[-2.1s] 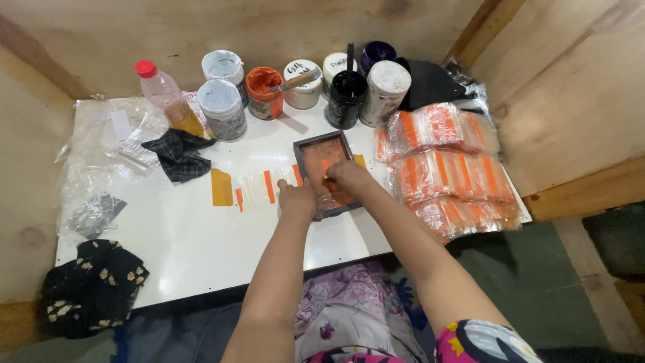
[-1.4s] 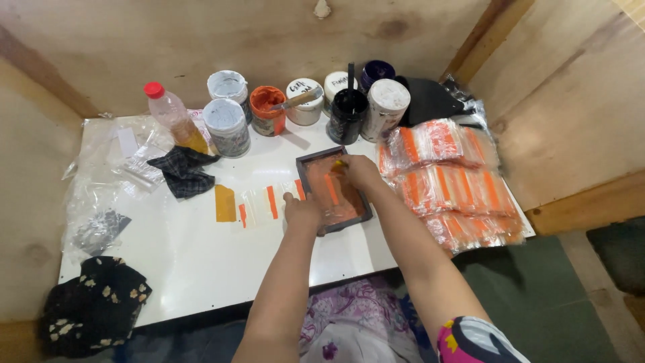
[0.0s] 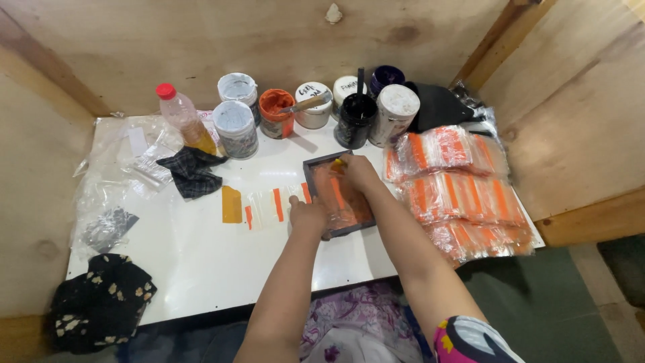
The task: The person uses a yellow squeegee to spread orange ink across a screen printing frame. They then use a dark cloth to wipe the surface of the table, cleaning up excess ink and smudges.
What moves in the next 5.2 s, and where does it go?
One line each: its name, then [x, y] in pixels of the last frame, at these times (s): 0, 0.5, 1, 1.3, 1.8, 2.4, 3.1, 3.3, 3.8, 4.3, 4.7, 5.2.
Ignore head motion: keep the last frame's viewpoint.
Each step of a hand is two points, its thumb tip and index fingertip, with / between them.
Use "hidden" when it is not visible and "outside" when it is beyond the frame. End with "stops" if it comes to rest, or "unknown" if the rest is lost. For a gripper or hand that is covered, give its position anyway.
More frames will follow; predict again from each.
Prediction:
yellow squeegee: [340, 162] [330, 177] [337, 212] [338, 210] [340, 174] [332, 163] [336, 216] [341, 212] [335, 162] [336, 194] [342, 217] [331, 173]
right hand: [338, 173]/[335, 168] [340, 182]/[335, 180] [346, 216]/[340, 213] [344, 217]/[338, 214] [344, 177]/[344, 170] [337, 172]/[333, 167] [340, 221]/[339, 217] [347, 215]/[341, 208] [339, 168]/[337, 164] [339, 207]/[342, 199] [350, 219]/[351, 218] [334, 177]/[328, 170]

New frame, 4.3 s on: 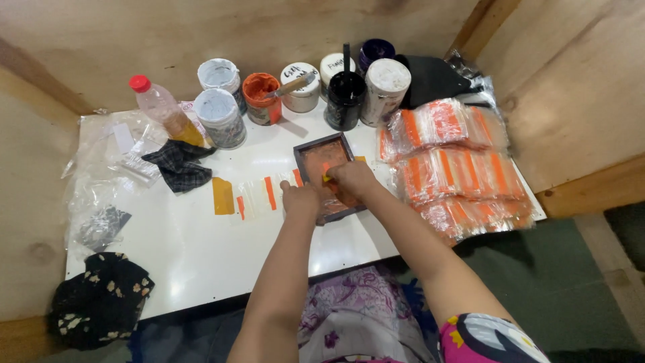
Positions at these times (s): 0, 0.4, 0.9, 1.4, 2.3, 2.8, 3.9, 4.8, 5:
yellow squeegee: [328, 177] [336, 202] [322, 156] [323, 187] [316, 158] [326, 194] [338, 174] [323, 147] [322, 154]
right hand: [332, 191]/[334, 182] [343, 203]/[345, 202] [324, 161]/[319, 154] [329, 198]/[331, 190] [322, 157]/[314, 159] [335, 199]/[326, 193] [344, 178]/[344, 171] [326, 154]/[324, 152] [327, 154]/[326, 154]

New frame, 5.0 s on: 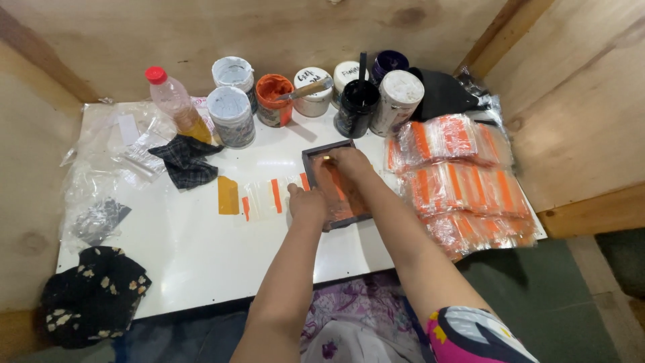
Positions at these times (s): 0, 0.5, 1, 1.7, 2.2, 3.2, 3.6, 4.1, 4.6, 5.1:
yellow squeegee: [328, 159] [331, 192] [337, 214] [176, 260] stops
screen printing frame: [338, 185] [333, 184] [334, 181] [338, 181] [340, 182] [345, 175] [242, 205] [178, 213] [157, 227] [151, 229]
left hand: [312, 215]/[317, 193] [308, 216]/[314, 193] [313, 225]/[310, 214] [329, 232]/[304, 208] [329, 235]/[301, 211] [310, 227]/[300, 215] [235, 246]/[223, 242] [164, 262]/[160, 255] [154, 272]/[148, 269] [218, 201]/[205, 188]
right hand: [332, 160]/[330, 159] [337, 200]/[333, 194] [342, 215]/[342, 212] [368, 199]/[374, 197] [375, 199]/[375, 204] [375, 198]/[375, 198] [284, 217]/[286, 213] [299, 213]/[303, 199] [335, 200]/[342, 189] [254, 195]/[248, 179]

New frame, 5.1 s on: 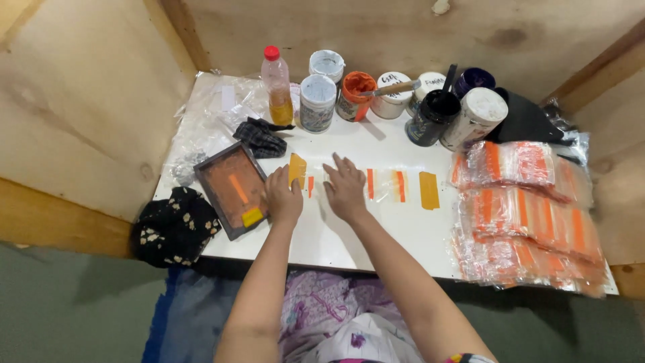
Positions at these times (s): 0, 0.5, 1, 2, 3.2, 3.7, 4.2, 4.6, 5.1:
dark checked cloth: [261, 137] [264, 122] [383, 208] [424, 242] [439, 248] [440, 253] [427, 251] [421, 244] [431, 251]
left hand: [295, 180]/[288, 166] [289, 136]/[275, 128] [373, 191]/[363, 173] [407, 231]/[408, 227] [411, 239]/[400, 217] [412, 241]/[407, 219] [416, 224]/[416, 217] [399, 218]/[403, 212] [416, 239]/[414, 235]
right hand: [326, 183]/[324, 167] [317, 168]/[320, 151] [390, 203]/[387, 199] [428, 211]/[421, 206] [424, 221]/[422, 214] [425, 216]/[430, 229] [426, 214]/[423, 221] [435, 220]/[452, 202] [439, 222]/[437, 219]

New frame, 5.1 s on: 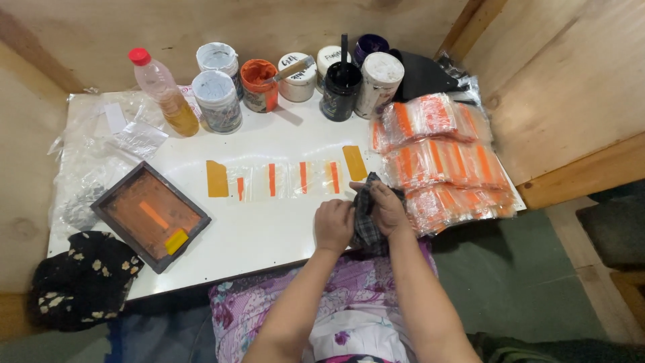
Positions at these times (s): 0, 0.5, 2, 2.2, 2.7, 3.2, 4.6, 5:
dark checked cloth: [369, 216] [379, 219] [382, 197] [381, 195] [384, 212] [388, 204] [385, 189] [382, 187]
left hand: [353, 209]/[351, 206] [367, 218]/[350, 191] [353, 217]/[346, 202] [358, 217]/[346, 201] [358, 216]/[350, 191] [358, 217]/[351, 196] stops
right hand: [369, 187]/[367, 184] [368, 192]/[361, 176] [342, 180]/[327, 172] [342, 173]/[329, 164] [371, 192]/[357, 186] [360, 196]/[342, 192] [339, 186]/[330, 180] [342, 164]/[336, 154]

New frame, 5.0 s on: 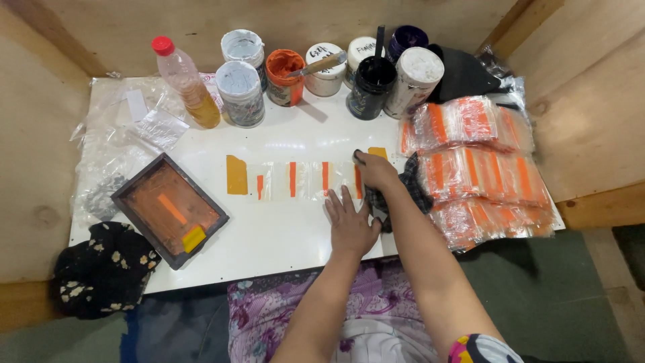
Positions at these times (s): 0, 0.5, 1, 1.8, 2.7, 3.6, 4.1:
dark checked cloth: [401, 192] [394, 203] [390, 218] [392, 202] [388, 222] [382, 210] [379, 243]
left hand: [378, 222]/[367, 202] [355, 225]/[347, 197] [347, 228]/[335, 201] [347, 229]/[334, 201] [336, 229]/[331, 199] [349, 229]/[330, 205] [343, 224]/[333, 196]
right hand: [360, 164]/[355, 153] [354, 189]/[350, 175] [339, 211]/[331, 193] [347, 184]/[335, 173] [334, 204]/[331, 186] [330, 177]/[327, 163] [351, 235]/[348, 216]

